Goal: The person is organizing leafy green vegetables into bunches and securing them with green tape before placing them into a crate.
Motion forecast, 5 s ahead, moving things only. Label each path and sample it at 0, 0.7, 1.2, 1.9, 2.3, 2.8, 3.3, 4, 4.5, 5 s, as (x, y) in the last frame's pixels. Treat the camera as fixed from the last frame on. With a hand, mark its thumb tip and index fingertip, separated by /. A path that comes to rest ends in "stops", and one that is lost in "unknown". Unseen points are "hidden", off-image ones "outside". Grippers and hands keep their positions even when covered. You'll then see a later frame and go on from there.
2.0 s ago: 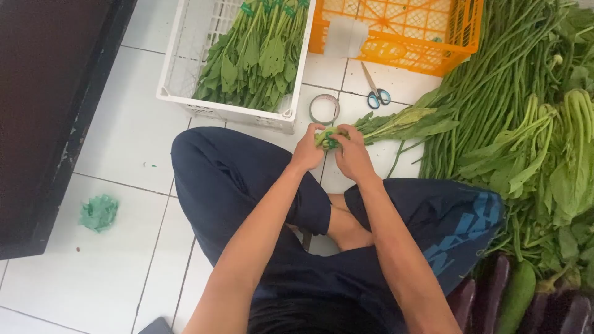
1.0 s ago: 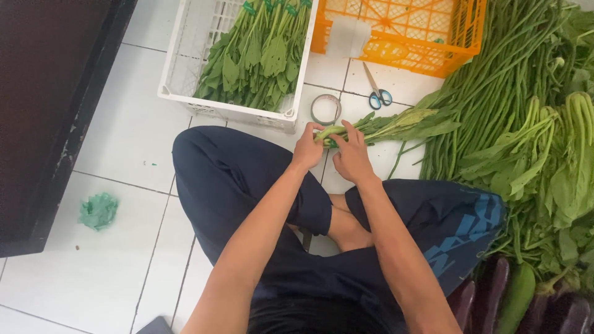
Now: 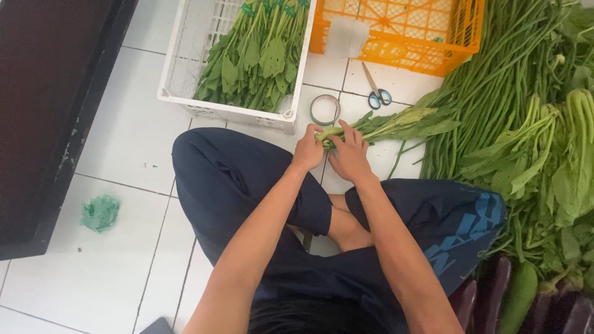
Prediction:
taped bunch of leafy greens: (383, 127) (382, 128) (382, 128) (381, 128) (381, 128) (381, 129) (382, 129) (368, 126) (368, 109) (353, 133)
left hand: (315, 139)/(319, 130) (316, 138)/(321, 130) (317, 139)/(320, 131) (317, 139)/(319, 131) (316, 139)/(318, 132) (318, 138)/(319, 132) (320, 140)/(321, 132) (324, 131)/(323, 128) (316, 107)/(331, 98) (335, 143)/(331, 87)
right hand: (333, 155)/(330, 139) (332, 155)/(330, 139) (332, 155)/(330, 140) (335, 150)/(336, 128) (337, 153)/(335, 130) (338, 153)/(333, 132) (344, 147)/(341, 126) (371, 138)/(371, 117) (386, 115)/(390, 94) (364, 158)/(358, 134)

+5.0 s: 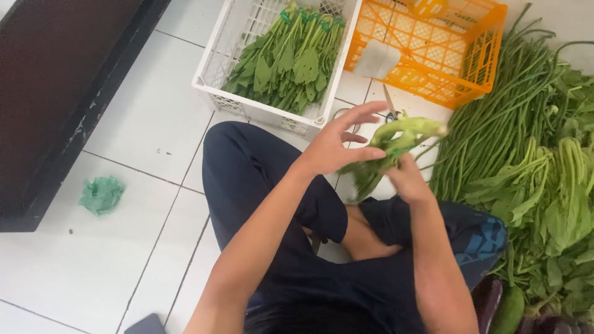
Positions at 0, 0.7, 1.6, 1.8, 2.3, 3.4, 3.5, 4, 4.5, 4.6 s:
taped bunch of leafy greens: (388, 148) (372, 150) (338, 57) outside (230, 36) (219, 22) (219, 22) (240, 45) (248, 27) (250, 27)
left hand: (383, 156)/(384, 105) (385, 138)/(380, 121) (266, 68)/(240, 61) (284, 81)/(255, 73) (278, 93)/(261, 75) (287, 77)/(278, 68) (258, 50)/(254, 43) (256, 69)/(240, 65) (254, 54)/(246, 52) (249, 54)/(248, 55)
right hand: (383, 173)/(378, 151) (370, 177)/(357, 163) (371, 75)/(345, 63) outside (248, 12)/(241, 23) (255, 28)/(261, 19) (280, 37)/(284, 22) (312, 70)/(314, 53) (310, 69)/(310, 54) (309, 69)/(309, 56)

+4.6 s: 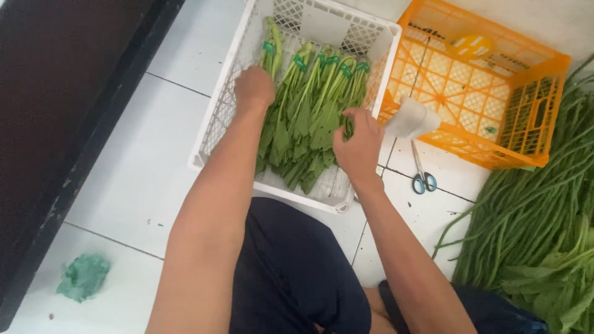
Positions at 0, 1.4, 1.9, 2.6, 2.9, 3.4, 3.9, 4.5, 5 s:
taped bunch of leafy greens: (269, 63) (274, 76) (284, 75) (282, 73) (275, 78) (274, 78) (274, 83) (269, 93) (260, 105)
left hand: (263, 84)/(261, 84) (274, 81)/(265, 67) (283, 86)/(277, 71) (290, 89)/(274, 69) (266, 80)/(257, 75) (270, 85)/(259, 83) (274, 110)/(264, 89) (276, 118)/(255, 101) (292, 133)/(277, 113)

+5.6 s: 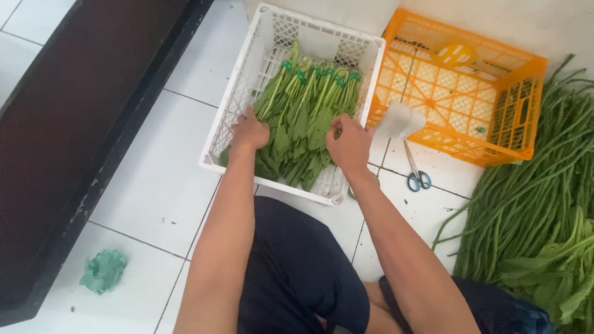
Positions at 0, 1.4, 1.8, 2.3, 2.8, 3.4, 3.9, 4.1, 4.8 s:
loose bunch of pale-stemmed leafy greens: hidden outside outside outside outside outside (421, 270) (438, 289) (462, 304)
left hand: (263, 123)/(248, 109) (386, 236)/(383, 236) (395, 245)/(379, 248) (382, 243)/(373, 242) (387, 243)/(377, 243) (394, 240)/(380, 243) (477, 242)/(488, 209) (471, 227)/(472, 211) (459, 221)/(456, 203)
right hand: (335, 130)/(333, 127) (422, 260)/(420, 253) (488, 252)/(490, 239) outside outside outside (431, 245)/(418, 233) (426, 247)/(415, 226) (455, 264)/(449, 252)

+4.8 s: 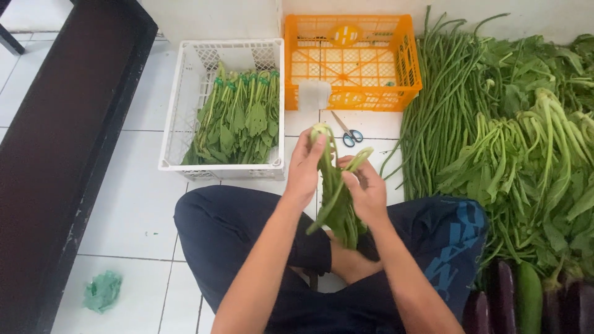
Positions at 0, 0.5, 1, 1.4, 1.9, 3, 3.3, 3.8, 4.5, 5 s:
loose bunch of pale-stemmed leafy greens: (334, 186) (320, 165) (388, 154) (358, 171) (356, 171) (351, 171) (352, 170) (353, 169) (350, 169) (347, 169)
left hand: (322, 135)/(325, 127) (320, 133)/(311, 116) (336, 165)/(329, 148) (308, 191)/(312, 180) (309, 191)/(310, 180) (309, 184)/(310, 181) (307, 183)/(309, 180) (305, 184)/(307, 180) (304, 184)/(308, 180) (295, 161)/(299, 154)
right hand: (343, 172)/(339, 166) (431, 143)/(422, 135) (489, 132)/(492, 122) (419, 131)/(422, 117) (335, 182)/(331, 175) (348, 178)/(342, 171) (350, 176)/(343, 171) (340, 179)/(334, 176) (360, 171)/(354, 162) (362, 166)/(356, 154)

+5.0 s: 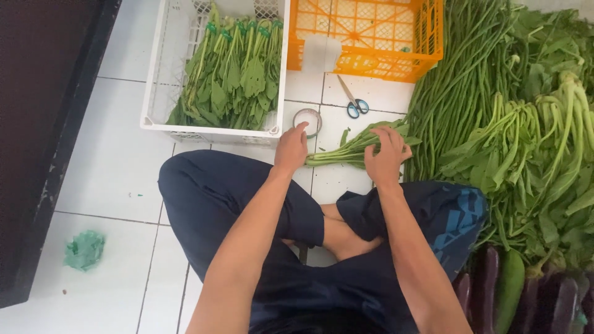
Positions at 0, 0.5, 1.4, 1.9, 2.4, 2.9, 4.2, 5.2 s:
loose bunch of pale-stemmed leafy greens: (360, 149) (360, 147) (380, 151) stops
roll of green tape: (307, 122) (308, 122) (320, 129) (342, 148) (341, 160) (337, 162) (333, 155) (334, 154)
left hand: (302, 134)/(306, 125) (307, 139)/(308, 130) (321, 147)/(321, 138) (335, 166)/(337, 156) (323, 174)/(335, 175) (316, 172)/(324, 172) (341, 166)/(341, 168) (342, 164)/(343, 165)
right hand: (374, 145)/(369, 131) (368, 145)/(362, 139) (367, 147)/(364, 139) (350, 160)/(359, 137) (355, 168)/(352, 140) (349, 170)/(349, 142) (349, 155)/(344, 142) (349, 155)/(346, 143)

